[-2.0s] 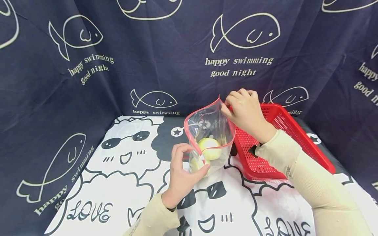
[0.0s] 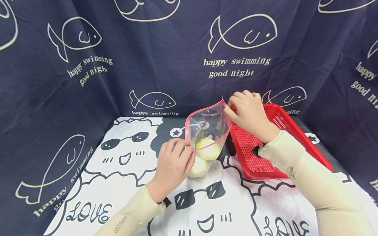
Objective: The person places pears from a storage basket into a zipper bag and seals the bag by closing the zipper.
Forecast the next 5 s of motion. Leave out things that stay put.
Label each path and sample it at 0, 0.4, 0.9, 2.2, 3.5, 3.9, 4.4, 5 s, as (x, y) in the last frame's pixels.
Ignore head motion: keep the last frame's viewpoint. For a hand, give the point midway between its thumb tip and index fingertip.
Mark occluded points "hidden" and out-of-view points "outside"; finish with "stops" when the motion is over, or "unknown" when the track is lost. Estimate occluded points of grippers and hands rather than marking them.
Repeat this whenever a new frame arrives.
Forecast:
clear zipper bag with pears: (207, 138) (207, 139) (207, 139) (205, 141) (203, 140) (202, 140) (202, 142) (201, 143)
left hand: (196, 151) (195, 152) (194, 151) (187, 146) (177, 136) (173, 134) (172, 130) (170, 128)
right hand: (234, 108) (236, 106) (231, 104) (238, 113) (245, 127) (248, 127) (251, 125) (251, 122)

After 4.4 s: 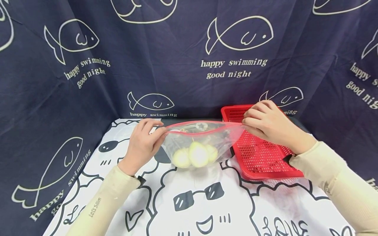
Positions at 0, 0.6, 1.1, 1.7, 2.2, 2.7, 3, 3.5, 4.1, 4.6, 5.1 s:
left hand: (170, 131) (168, 129) (168, 129) (165, 127) (161, 127) (161, 128) (162, 129) (164, 130) (165, 133) (167, 133) (169, 133)
right hand: (248, 125) (248, 123) (246, 122) (247, 123) (248, 124) (248, 125) (249, 126) (249, 128) (237, 125) (215, 127) (203, 129)

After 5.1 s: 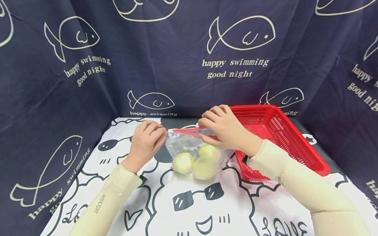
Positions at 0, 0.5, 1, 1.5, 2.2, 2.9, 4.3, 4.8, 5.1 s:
right hand: (204, 129) (192, 130) (184, 130) (178, 131) (179, 131) (184, 131) (197, 132) (205, 131) (210, 130)

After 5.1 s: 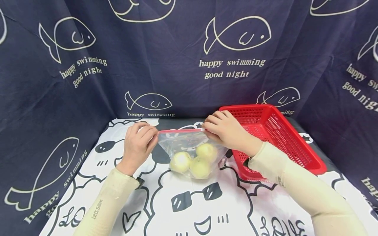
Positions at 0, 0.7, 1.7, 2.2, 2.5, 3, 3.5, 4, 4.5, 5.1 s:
left hand: (159, 133) (157, 132) (155, 132) (155, 133) (154, 133) (153, 133) (154, 133) (154, 135) (160, 137) (166, 141)
right hand: (207, 130) (216, 129) (226, 128) (230, 129) (234, 128) (238, 127) (239, 127) (239, 129) (240, 130) (242, 135)

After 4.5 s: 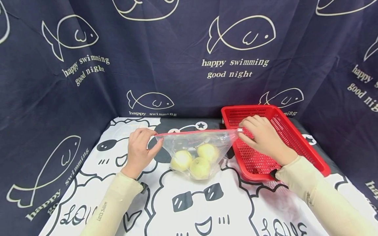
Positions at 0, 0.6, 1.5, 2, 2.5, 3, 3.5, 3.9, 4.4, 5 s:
clear zipper bag with pears: (196, 153) (197, 153) (196, 152) (196, 152) (196, 151) (195, 153) (194, 156) (192, 160) (191, 161) (190, 158)
left hand: (162, 137) (168, 141) (164, 139) (163, 138) (161, 135) (157, 134) (154, 136) (152, 136) (152, 135) (154, 129)
right hand: (243, 131) (245, 136) (243, 134) (244, 132) (246, 129) (244, 128) (243, 127) (243, 128) (238, 129) (231, 124)

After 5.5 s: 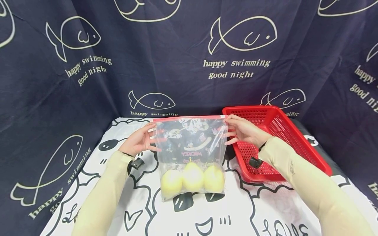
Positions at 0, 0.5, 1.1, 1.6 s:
right hand: (229, 122) (224, 121) (219, 120) (215, 118)

